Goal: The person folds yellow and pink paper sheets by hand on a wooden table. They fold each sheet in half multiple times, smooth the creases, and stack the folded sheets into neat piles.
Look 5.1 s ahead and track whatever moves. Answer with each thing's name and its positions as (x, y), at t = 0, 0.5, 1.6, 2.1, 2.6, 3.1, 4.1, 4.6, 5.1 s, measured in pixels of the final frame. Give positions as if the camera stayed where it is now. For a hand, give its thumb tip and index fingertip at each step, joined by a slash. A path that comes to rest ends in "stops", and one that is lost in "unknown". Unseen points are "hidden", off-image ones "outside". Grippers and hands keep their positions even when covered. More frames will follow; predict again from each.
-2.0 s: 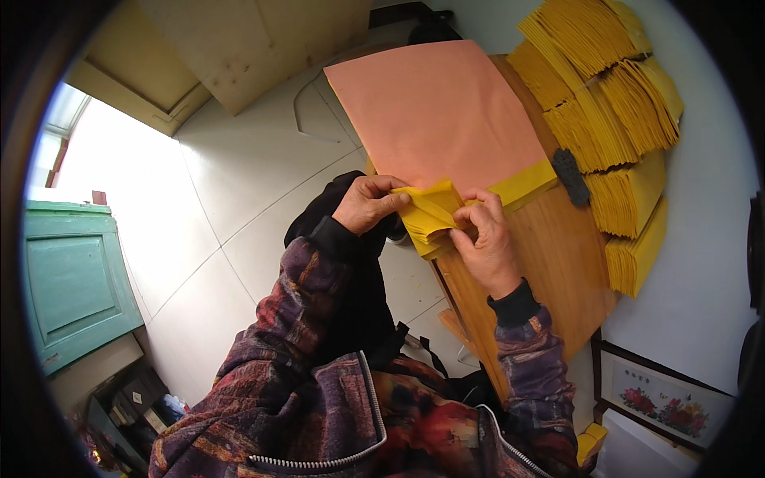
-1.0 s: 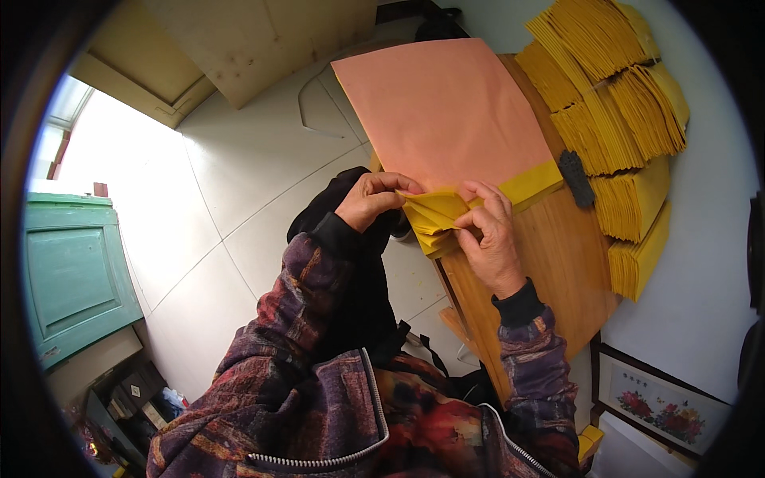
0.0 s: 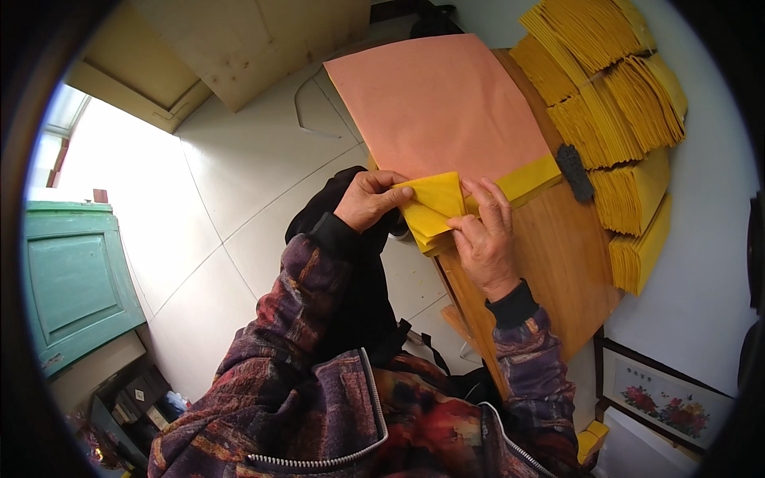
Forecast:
left hand: (410, 189)/(416, 193) (401, 197)/(415, 193) (410, 187)/(416, 192) (411, 187)/(417, 192) (392, 205)/(416, 193) (412, 191)/(417, 192) (407, 189)/(413, 192) (400, 190)/(406, 193) (409, 187)/(415, 191)
right hand: (458, 224)/(458, 224) (459, 225)/(462, 226) (455, 223)/(453, 221) (455, 225)/(456, 225) (453, 226)/(458, 224) (458, 222)/(463, 209) (445, 236)/(455, 231) (571, 194)/(580, 187) (553, 203)/(557, 205)

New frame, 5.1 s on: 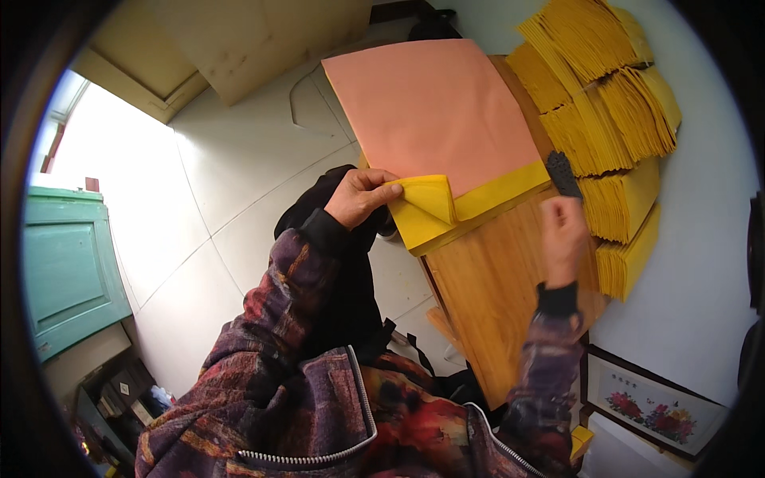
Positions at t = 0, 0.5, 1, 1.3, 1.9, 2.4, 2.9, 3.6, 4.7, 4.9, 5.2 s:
bunch of pink and yellow paper sheets: (433, 125) (432, 126) (432, 123) (432, 123) (440, 123) (439, 121) (441, 124) (454, 104) (515, 288) (526, 307) (524, 307)
left hand: (399, 187)/(405, 191) (401, 188)/(407, 191) (393, 198)/(407, 192) (391, 203)/(407, 194) (398, 190)/(404, 189) (390, 207)/(405, 193) (393, 206)/(404, 173) (391, 174)/(354, 150) (406, 176)/(421, 140) (434, 307)/(478, 288) (440, 315)/(470, 308)
right hand: (541, 208)/(546, 210) (437, 242)/(431, 229) (440, 238)/(440, 230) (439, 238)/(440, 229) (427, 222)/(447, 182) (436, 223)/(442, 194) (433, 210)/(429, 197) (445, 175)/(446, 165) (498, 372)/(500, 363) (498, 381)/(502, 375) (496, 384)/(500, 379)

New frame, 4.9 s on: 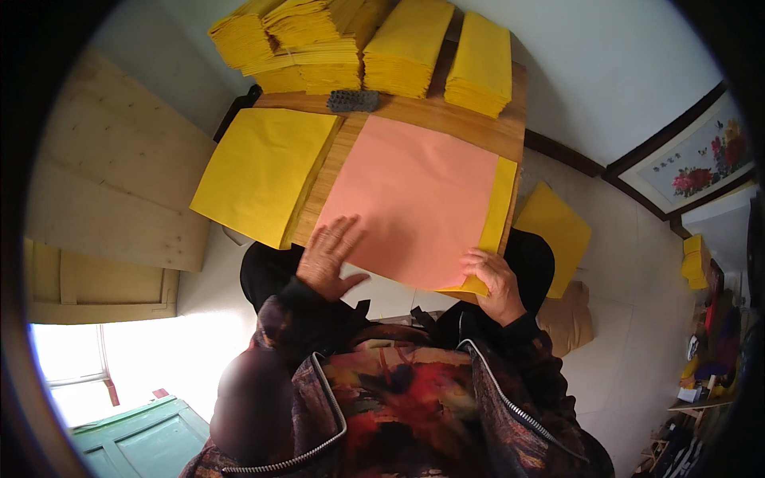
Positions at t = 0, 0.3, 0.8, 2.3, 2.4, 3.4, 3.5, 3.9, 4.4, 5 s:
bunch of pink and yellow paper sheets: (418, 201) (417, 203) (417, 204) (413, 204) (409, 203) (407, 212) (410, 213) (405, 214) (403, 228) (398, 225)
left hand: (353, 270)/(355, 228) (368, 271)/(378, 245) (366, 260)/(373, 250) (395, 270)/(390, 243) (395, 269)/(389, 246) (385, 267)/(387, 249) (385, 265)/(389, 247) (385, 259)/(385, 242) (383, 253)/(387, 235) (383, 236)/(383, 222)
right hand: (475, 278)/(467, 269) (477, 282)/(470, 274) (463, 319)/(463, 284) (411, 276)/(420, 262) (415, 270)/(426, 254) (429, 268)/(432, 246) (431, 265)/(433, 246) (434, 261)/(436, 237) (428, 274)/(430, 251) (428, 266)/(433, 240)

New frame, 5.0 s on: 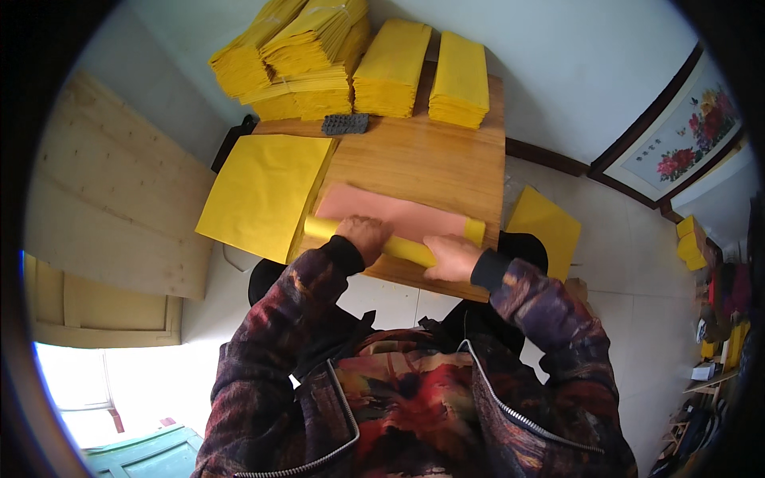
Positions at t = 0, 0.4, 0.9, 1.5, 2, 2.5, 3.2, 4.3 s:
right hand: (427, 271)/(430, 247) (428, 264)/(432, 238) (428, 268)/(433, 243) (414, 285)/(414, 269) (423, 284)/(425, 259) (424, 272)/(417, 235) (422, 257)/(425, 243) (422, 253)/(424, 236)

